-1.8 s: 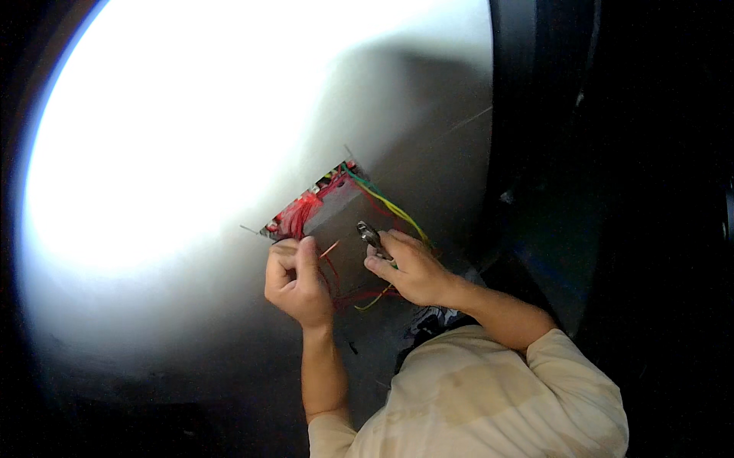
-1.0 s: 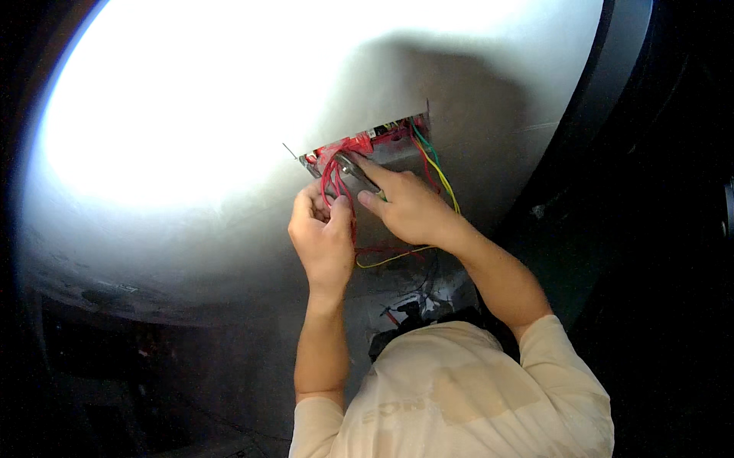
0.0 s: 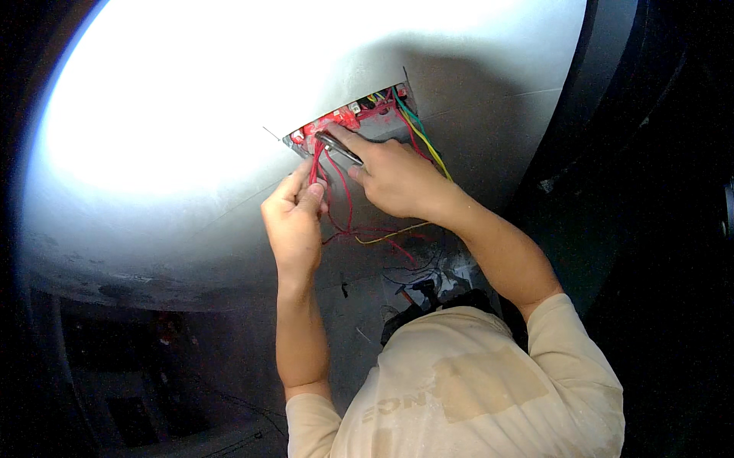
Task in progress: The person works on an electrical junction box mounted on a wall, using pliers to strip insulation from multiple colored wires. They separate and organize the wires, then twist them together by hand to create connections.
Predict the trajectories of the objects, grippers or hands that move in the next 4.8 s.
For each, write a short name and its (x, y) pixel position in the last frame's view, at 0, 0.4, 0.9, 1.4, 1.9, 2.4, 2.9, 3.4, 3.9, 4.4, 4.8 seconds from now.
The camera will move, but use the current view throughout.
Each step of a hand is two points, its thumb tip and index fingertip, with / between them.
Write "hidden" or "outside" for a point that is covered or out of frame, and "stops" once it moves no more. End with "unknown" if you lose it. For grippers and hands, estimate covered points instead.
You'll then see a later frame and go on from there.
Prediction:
green-handled pliers: (342, 150) (336, 156) (345, 191) (346, 201) (348, 199) (347, 203) (349, 205) (347, 210) (353, 204) (351, 210) (349, 223)
bunch of red wires with stripped ends: (315, 167) (308, 172) (311, 175) (317, 177) (323, 174) (321, 177) (321, 177) (321, 179) stops
left hand: (319, 186)/(314, 168) (297, 186)/(303, 177) (296, 191)/(301, 177) (310, 196)/(313, 196) (311, 201)/(314, 198) (315, 208)/(319, 204) (313, 212)/(320, 204) (312, 215)/(319, 207) (333, 202)/(311, 217) (322, 214)/(317, 219) (317, 223)/(321, 220)
right hand: (357, 169)/(341, 130) (358, 179)/(349, 150) (384, 213)/(383, 202) (371, 215)/(369, 202) (372, 209)/(360, 185) (379, 210)/(365, 191) (376, 214)/(361, 196) (361, 226)/(361, 206) (350, 218)/(362, 198) (360, 228)/(354, 200) (366, 232)/(352, 205)

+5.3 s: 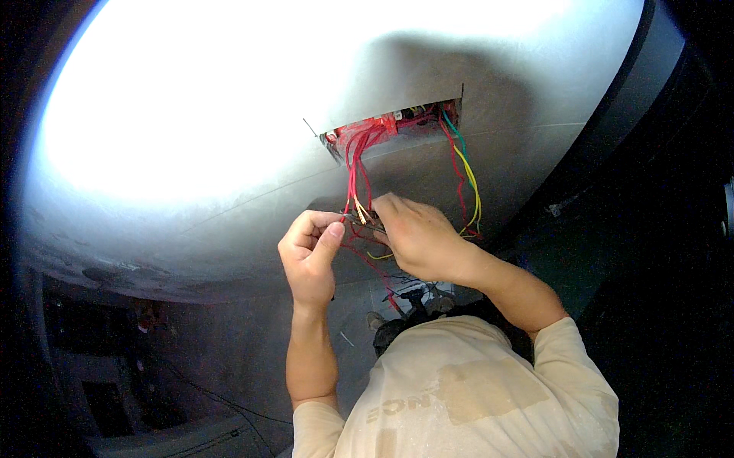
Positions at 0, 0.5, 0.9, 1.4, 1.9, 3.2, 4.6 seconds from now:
green-handled pliers: (369, 228) (377, 224) (419, 243) (392, 255) (413, 285) (360, 235) (407, 240)
bunch of red wires with stripped ends: (352, 183) (352, 180) (355, 180) (372, 190) (373, 193) (364, 187) (361, 193)
left hand: (345, 225)/(341, 225) (362, 219)/(344, 233) (339, 210)/(338, 200) (349, 227)/(356, 218) (351, 227)/(357, 221) (352, 227)/(345, 223) (339, 231)/(341, 229)
right hand: (388, 233)/(382, 216) (381, 238)/(385, 223) (408, 269)/(397, 257) (386, 285)/(380, 250) (407, 303)/(390, 293) (369, 222)/(364, 217) (366, 250)/(369, 224)

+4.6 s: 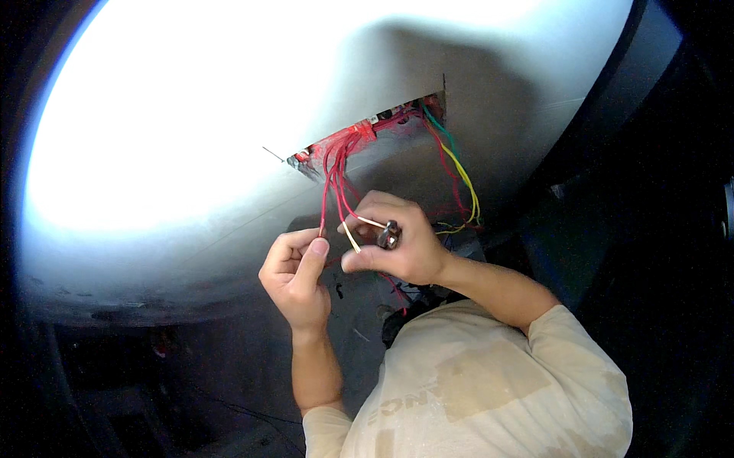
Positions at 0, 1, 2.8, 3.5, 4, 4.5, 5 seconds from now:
green-handled pliers: (390, 236) (431, 221) hidden hidden hidden hidden (484, 309)
bunch of red wires with stripped ends: (334, 195) (318, 197) (290, 212) (314, 194) (302, 186) (304, 182) (312, 201)
left hand: (318, 238)/(319, 235) (306, 251)/(311, 240) (289, 273)/(277, 249) (320, 232)/(328, 210) (303, 205)/(308, 197) (301, 210)/(311, 196) (399, 269)/(403, 236)
right hand: (348, 253)/(347, 226) (397, 236)/(391, 218) (478, 313)/(470, 305) (384, 214)/(371, 200) (313, 254)/(308, 179) (381, 264)/(380, 253) (489, 313)/(482, 300)

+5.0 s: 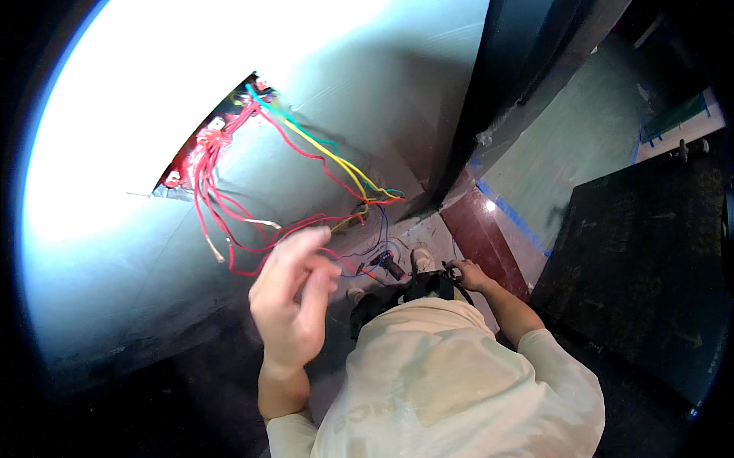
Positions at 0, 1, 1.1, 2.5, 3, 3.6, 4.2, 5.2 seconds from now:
green-handled pliers: (454, 275) (447, 272) (448, 271) (461, 204) (327, 340) (357, 318) (442, 246) (382, 219)
long red wire: (318, 158) (276, 208) (257, 213) (278, 240) (247, 287) (297, 267) (267, 286) (279, 231)
green wire: (294, 121) (290, 184) (281, 191) (282, 197) (260, 279) (271, 243) (255, 232) (282, 183)
long yellow wire: (346, 165) (301, 206) (284, 209) (273, 263) (242, 318) (245, 302) (244, 331) (250, 314)
left hand: (318, 269)/(313, 233) (310, 296)/(307, 264) (284, 305)/(287, 273) (318, 327)/(325, 309) (264, 375)/(279, 370) (333, 360)/(345, 353) (329, 350)/(324, 323) (310, 298)/(328, 305)
right hand: (460, 279)/(450, 266) (446, 278)/(437, 261) (447, 278)/(438, 262) (426, 242)/(417, 226) (321, 351)/(313, 340) (373, 324)/(370, 315) (428, 275)/(427, 269) (380, 253)/(377, 232)

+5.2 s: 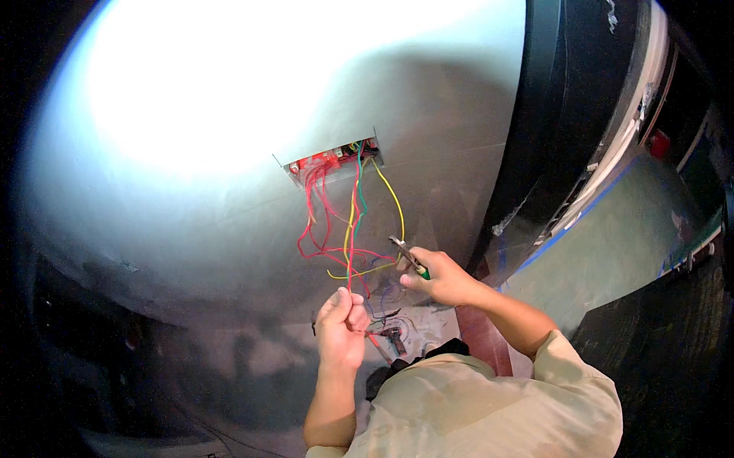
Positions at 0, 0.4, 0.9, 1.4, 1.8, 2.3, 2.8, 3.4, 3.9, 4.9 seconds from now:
green-handled pliers: (412, 259) (413, 263) (399, 221) (392, 194) (398, 191) (398, 194) (424, 212) (439, 252) (403, 261) (422, 257)
long red wire: (352, 229) (358, 218) (362, 226) (364, 234) (364, 227) (361, 226) (362, 221) (364, 227) (341, 226) (364, 220)
green wire: (362, 206) (363, 207) (368, 204) (356, 233) (371, 224) (376, 222) (405, 220) (373, 221) (346, 198) (373, 214)
long yellow wire: (349, 229) (373, 227) (389, 236) (396, 249) stops
left hand: (344, 290)/(354, 300) (343, 290)/(352, 311) (358, 302)/(369, 308) (367, 305)/(376, 307) (367, 304)/(374, 306) (357, 306)/(365, 304) (361, 312)/(368, 306) (363, 310)/(370, 305) (358, 279)/(349, 259) (372, 281)/(388, 283)
right hand: (403, 281)/(404, 268) (402, 282)/(403, 271) (373, 235)/(372, 219) (368, 212)/(375, 203) (377, 210)/(379, 194) (381, 206)/(386, 192) (409, 214)/(400, 216) (423, 278)/(426, 265) (393, 279)/(388, 277) (425, 276)/(430, 263)

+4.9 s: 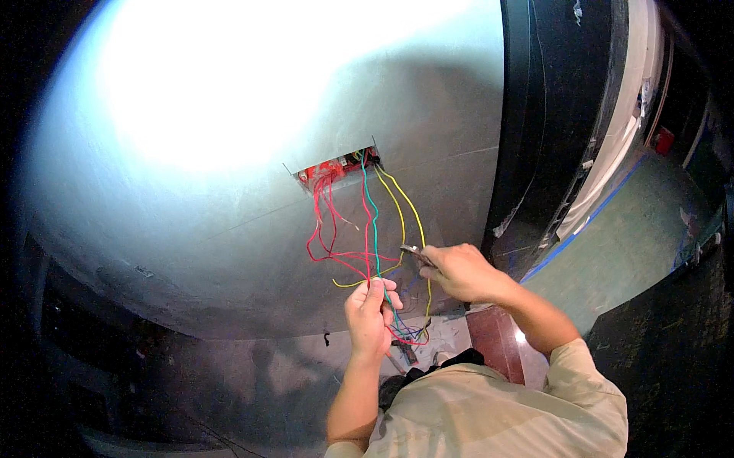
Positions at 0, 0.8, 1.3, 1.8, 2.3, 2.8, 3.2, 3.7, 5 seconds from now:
green-handled pliers: (422, 258) (402, 268) (397, 270) (402, 269) (422, 286) (384, 223) (496, 183) (368, 331) (415, 348)
long red wire: (367, 223) (372, 224) (371, 223) (377, 223) (359, 217) (360, 205) (417, 171) (355, 208) (355, 208)
green wire: (375, 218) (377, 221) (376, 220) (381, 220) (358, 210) (358, 192) (428, 165) (389, 204) (389, 204)
red and green wire offcuts: hidden hidden hidden hidden (375, 360) (364, 360) (332, 361) (297, 344) (364, 365)
left hand: (374, 280)/(390, 282) (380, 288)/(386, 276) (382, 289)/(384, 275) (387, 290)/(387, 275) (354, 331)/(359, 321) (343, 342)/(346, 334) (312, 337)/(315, 329) (247, 334)/(260, 327) (316, 380)/(324, 380)
right hand: (425, 275)/(430, 263) (427, 278)/(406, 250) (421, 281)/(400, 258) (417, 277)/(413, 259) (421, 291)/(422, 277) (370, 243)/(373, 237) (459, 197)/(458, 186) (359, 337)/(361, 321) (408, 335)/(406, 336)

